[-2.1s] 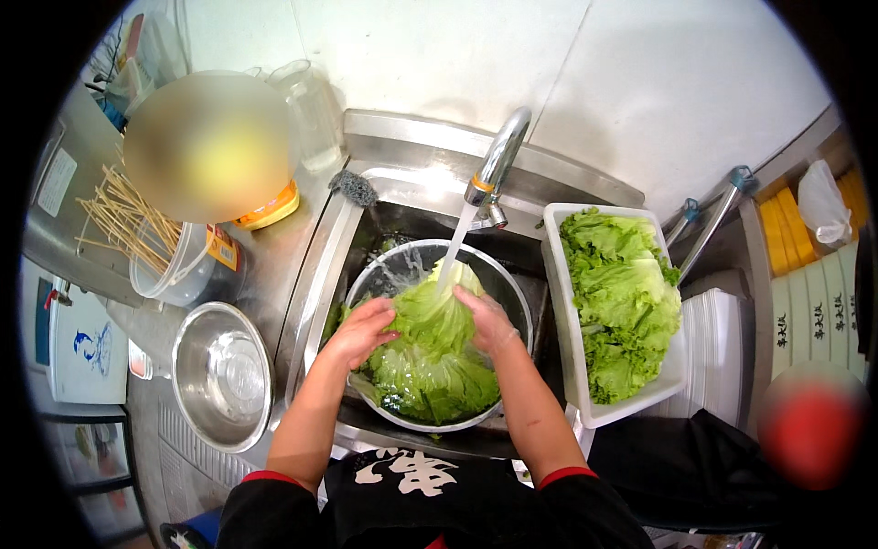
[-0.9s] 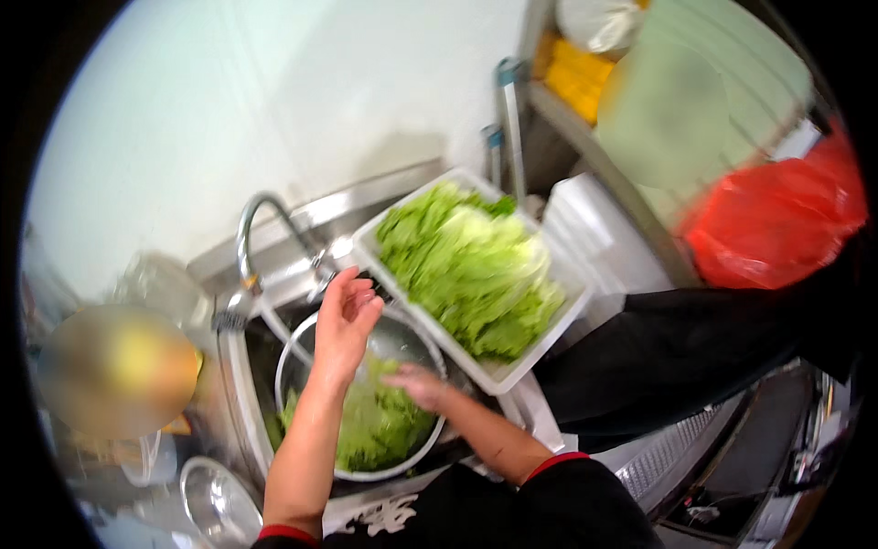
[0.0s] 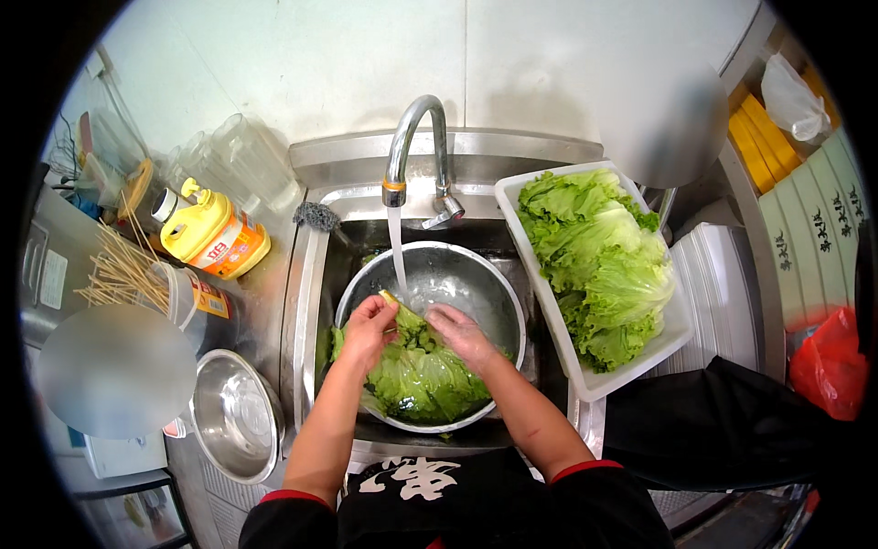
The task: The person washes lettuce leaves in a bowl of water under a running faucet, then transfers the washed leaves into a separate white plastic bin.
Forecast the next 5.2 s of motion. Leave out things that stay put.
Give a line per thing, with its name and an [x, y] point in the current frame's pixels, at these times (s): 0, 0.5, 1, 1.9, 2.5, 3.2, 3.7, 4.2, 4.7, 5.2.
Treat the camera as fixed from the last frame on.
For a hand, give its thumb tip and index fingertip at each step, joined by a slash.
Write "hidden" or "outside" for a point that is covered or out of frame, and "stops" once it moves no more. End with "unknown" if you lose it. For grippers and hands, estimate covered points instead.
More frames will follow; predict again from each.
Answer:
bunch of small lettuce leaves: [405, 318] [410, 319] [410, 304] [378, 316] [391, 312] [402, 314] [365, 333] [373, 337] [393, 339] [381, 344]
left hand: [396, 303]/[388, 312] [403, 306]/[397, 306] [419, 295]/[417, 297] [363, 302]/[374, 298] [394, 312]/[396, 307] [406, 313]/[402, 305] [352, 325]/[365, 312] [351, 330]/[371, 314] [380, 344]/[384, 330] [386, 345]/[381, 341]
right hand: [430, 316]/[427, 309] [426, 315]/[423, 313] [424, 315]/[417, 304] [429, 242]/[428, 235] [410, 328]/[408, 319] [429, 333]/[431, 324] [507, 367]/[507, 358] [476, 393]/[480, 377] [429, 356]/[420, 352] [405, 366]/[413, 348]

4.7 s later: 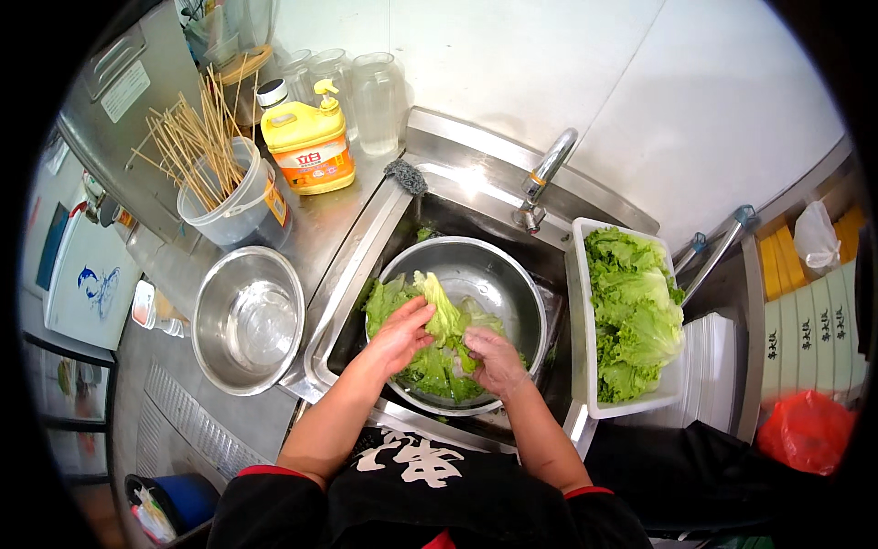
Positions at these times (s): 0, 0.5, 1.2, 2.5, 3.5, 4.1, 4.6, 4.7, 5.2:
bunch of small lettuce leaves: [440, 310] [429, 310] [419, 316] [395, 305] [400, 336] hidden hidden hidden hidden
broad ruffled lettuce leaf: hidden hidden hidden hidden [442, 325] [414, 321] [406, 315] [413, 318] [424, 322]
left hand: [431, 308]/[433, 299] [435, 312]/[428, 308] [434, 321]/[422, 306] [402, 297]/[401, 283] [416, 336]/[415, 325] [417, 313]/[420, 300] [399, 315]/[406, 295] stops
right hand: [467, 336]/[457, 332] [444, 337]/[454, 325] [446, 335]/[446, 330] [521, 414]/[528, 410] [498, 306]/[494, 305] [463, 293]/[456, 291] [435, 333]/[431, 326] [441, 333]/[439, 328] [469, 323]/[464, 314]

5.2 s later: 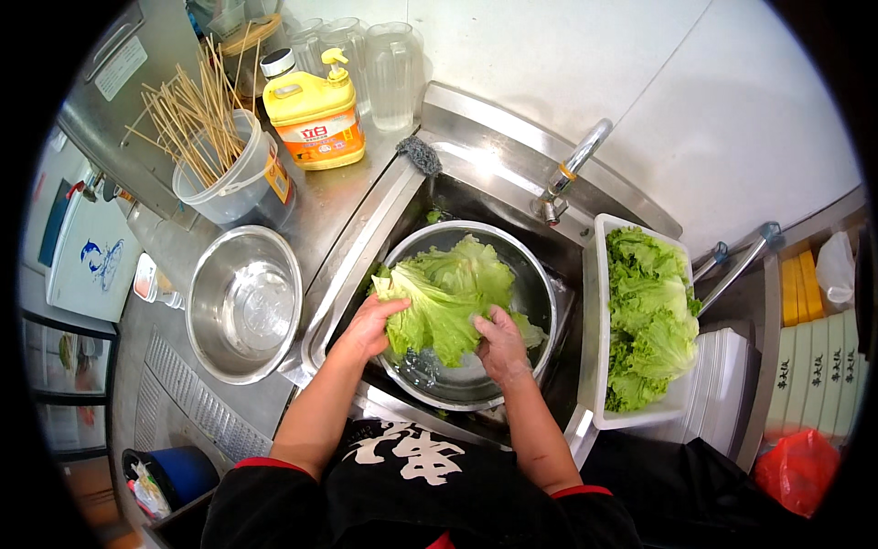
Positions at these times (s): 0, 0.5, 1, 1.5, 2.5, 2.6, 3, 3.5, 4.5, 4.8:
bunch of small lettuce leaves: hidden hidden [410, 328] [379, 326] [436, 353] [431, 355] [250, 288] [259, 298] stops
broad ruffled lettuce leaf: [429, 312] [431, 349] [668, 329] [665, 317] stops
small green lettuce leaf: hidden hidden [402, 291] [402, 291] [402, 291] [402, 291] [402, 291] [399, 302] [421, 324] [427, 321]
left hand: [409, 302]/[415, 287] [408, 334]/[427, 308] [423, 327]/[437, 300] [389, 316]/[389, 299] [452, 360]/[457, 346] [441, 365]/[447, 352] [261, 314]/[248, 281] [371, 352]/[367, 323] [426, 320]/[424, 315] [421, 313]/[420, 308]
right hand: [477, 318]/[473, 307] [449, 363]/[452, 327] [680, 358]/[690, 349] [535, 323]/[547, 302] [458, 355]/[458, 324] [452, 354]/[453, 329] [428, 334]/[432, 321] [404, 323]/[408, 311] [435, 328]/[437, 330] [476, 320]/[467, 323]

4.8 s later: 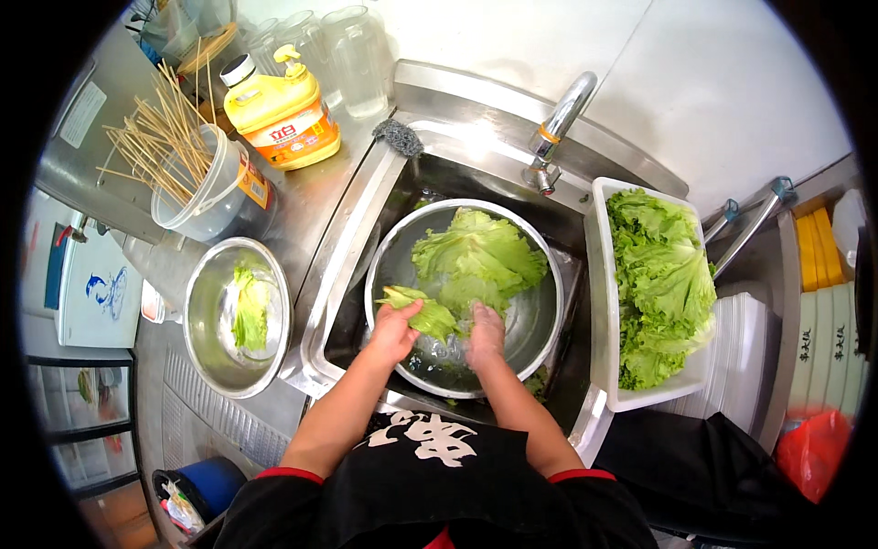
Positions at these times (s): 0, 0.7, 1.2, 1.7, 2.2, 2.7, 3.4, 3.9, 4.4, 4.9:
small green lettuce leaf: [423, 312] [417, 301] [420, 317] [455, 327] [441, 355] [455, 332] [448, 332] [375, 334] [251, 313] [251, 313]
white-stemmed lettuce leaf: hidden hidden hidden hidden hidden hidden hidden hidden [410, 331] [446, 321]
left hand: [420, 301]/[419, 295] [418, 297]/[417, 282] [422, 304]/[438, 296] [463, 339]/[472, 338] [462, 350]/[466, 337] [475, 331]/[482, 318] [421, 320]/[431, 317] [375, 327]/[375, 299] [288, 339]/[260, 298] [397, 303]/[410, 312]
right hand: [479, 301]/[471, 305] [458, 308]/[454, 308] [524, 391]/[534, 375] [496, 328]/[490, 325] [464, 330]/[476, 329] [533, 369]/[548, 372] [466, 309]/[466, 294] [408, 315]/[394, 309] [410, 352]/[413, 329] [467, 309]/[446, 299]

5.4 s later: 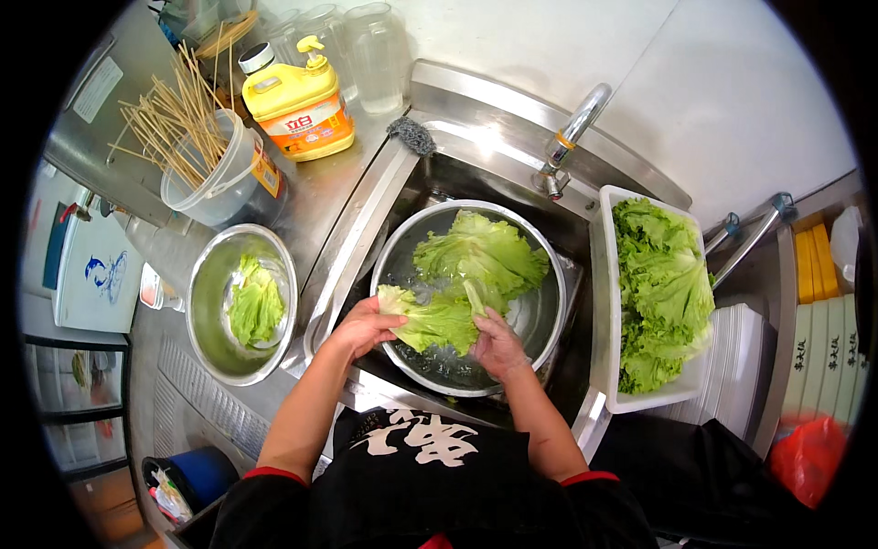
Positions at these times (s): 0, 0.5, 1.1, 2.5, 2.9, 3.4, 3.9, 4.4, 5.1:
white-stemmed lettuce leaf: [431, 318] [391, 304] [441, 323] [636, 324] [676, 313] stops
frilly green lettuce leaf: hidden hidden hidden [482, 296] [482, 296] [471, 301] [458, 323] [447, 321] [442, 322]
left hand: [407, 319]/[409, 303] [357, 303]/[376, 277] [425, 307]/[427, 293] [434, 363]/[433, 345] [430, 336]/[429, 327] [448, 309]/[440, 299] [436, 322]/[437, 314] [447, 309]/[442, 313] [452, 313]/[449, 313]
right hand: [480, 317]/[474, 304] [461, 355]/[461, 339] [447, 323]/[447, 314] [645, 353]/[641, 350] [627, 374]/[638, 373] [486, 310]/[506, 298] [489, 334]/[487, 330] [454, 338]/[466, 319] [449, 335]/[450, 331]

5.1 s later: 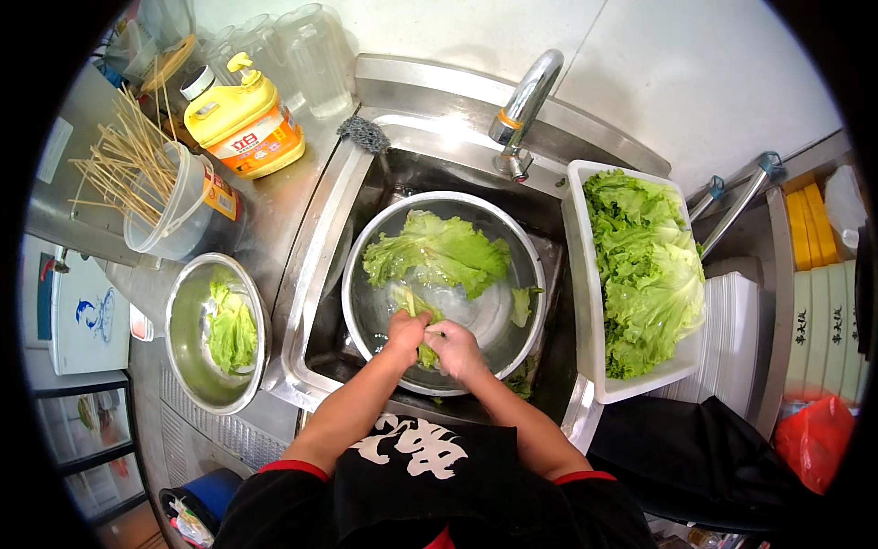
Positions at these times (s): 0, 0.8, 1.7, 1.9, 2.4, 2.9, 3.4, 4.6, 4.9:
frilly green lettuce leaf: [418, 323] [426, 298] [428, 300] [412, 297] [420, 291] [415, 284] [452, 306] [440, 294] [441, 291]
left hand: [429, 311]/[426, 311] [431, 278]/[428, 277] [442, 285]/[439, 289] [423, 276]/[424, 284] [415, 280]/[421, 277] [419, 291]/[416, 279] [431, 320]/[438, 306] [425, 315]/[430, 294] [425, 318]/[432, 299]
right hand: [427, 335]/[428, 330] [466, 303]/[459, 302] [448, 318]/[451, 319] [450, 336]/[455, 335] [490, 366]/[497, 352] [466, 316]/[459, 314] [476, 311]/[479, 291] [467, 346]/[456, 324] [454, 342]/[439, 311]

